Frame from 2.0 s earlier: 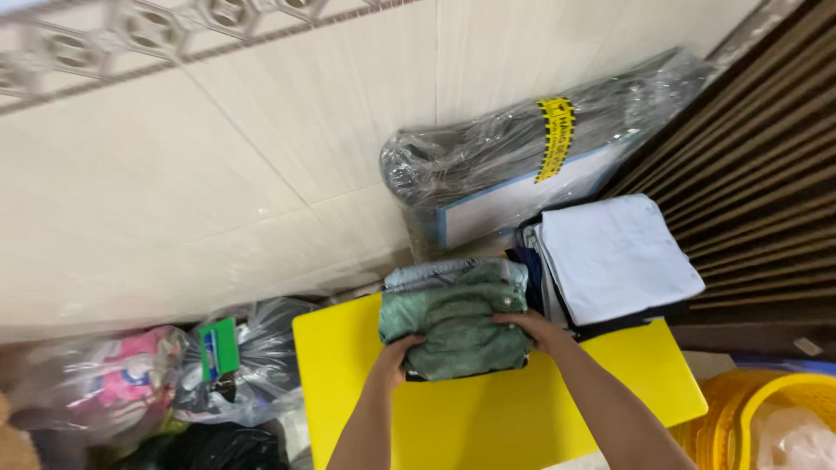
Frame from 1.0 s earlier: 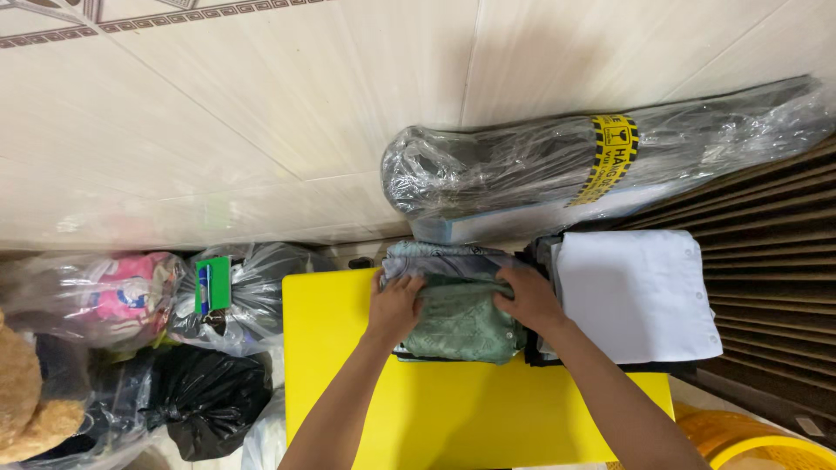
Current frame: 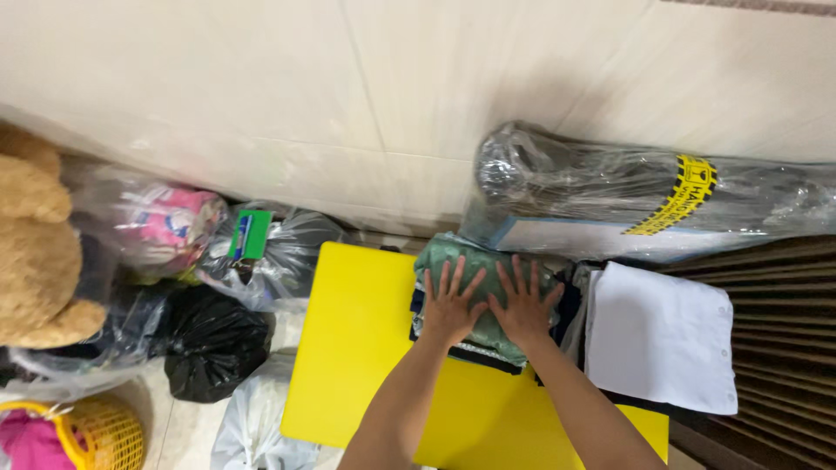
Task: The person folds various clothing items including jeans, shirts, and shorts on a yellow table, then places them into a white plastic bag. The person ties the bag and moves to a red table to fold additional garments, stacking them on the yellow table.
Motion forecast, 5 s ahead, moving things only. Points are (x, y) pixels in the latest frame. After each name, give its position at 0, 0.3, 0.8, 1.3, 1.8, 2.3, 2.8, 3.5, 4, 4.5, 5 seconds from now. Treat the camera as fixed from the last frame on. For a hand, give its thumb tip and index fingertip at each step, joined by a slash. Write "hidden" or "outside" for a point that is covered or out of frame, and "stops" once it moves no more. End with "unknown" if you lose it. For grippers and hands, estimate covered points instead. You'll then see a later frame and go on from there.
left hand: (484, 305)/(481, 269) (432, 393)/(425, 354) outside outside outside outside outside outside outside outside outside
right hand: (488, 298)/(499, 266) (452, 356)/(458, 318) outside outside outside outside outside outside outside outside outside

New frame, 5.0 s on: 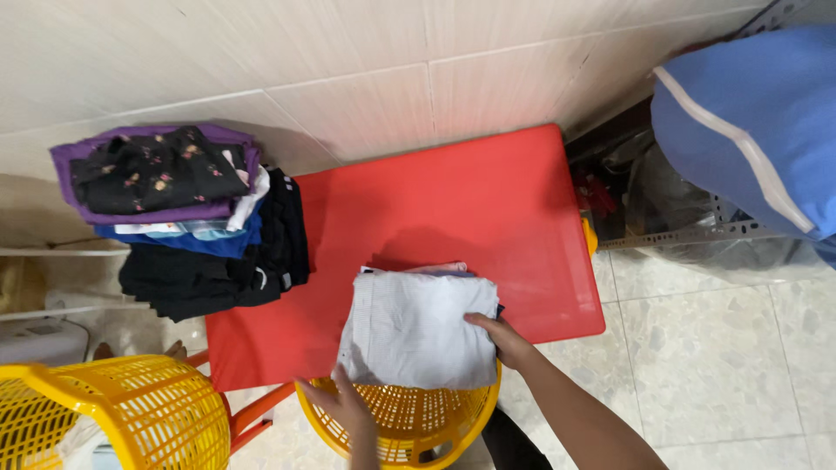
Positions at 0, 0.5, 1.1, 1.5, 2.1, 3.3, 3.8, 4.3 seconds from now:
folded clothes stack with white top: (421, 329) (434, 323) outside outside outside outside outside outside
left hand: (338, 368)/(298, 376) (395, 300)/(397, 304) outside outside outside outside outside outside
right hand: (469, 314)/(471, 305) (469, 300)/(463, 303) outside outside outside outside outside outside

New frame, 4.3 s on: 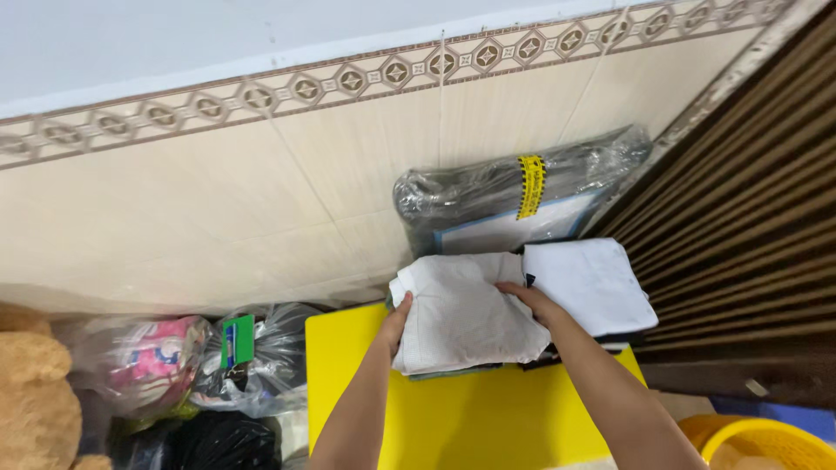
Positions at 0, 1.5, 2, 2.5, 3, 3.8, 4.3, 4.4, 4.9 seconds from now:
folded clothes stack with white top: (464, 312) (446, 296) (446, 296) (446, 296) hidden hidden hidden hidden hidden
left hand: (408, 291)/(411, 301) (445, 310)/(428, 282) (409, 435)/(375, 408) outside outside outside unknown
right hand: (501, 286)/(494, 294) (453, 324)/(445, 282) (404, 400)/(383, 362) outside outside outside unknown

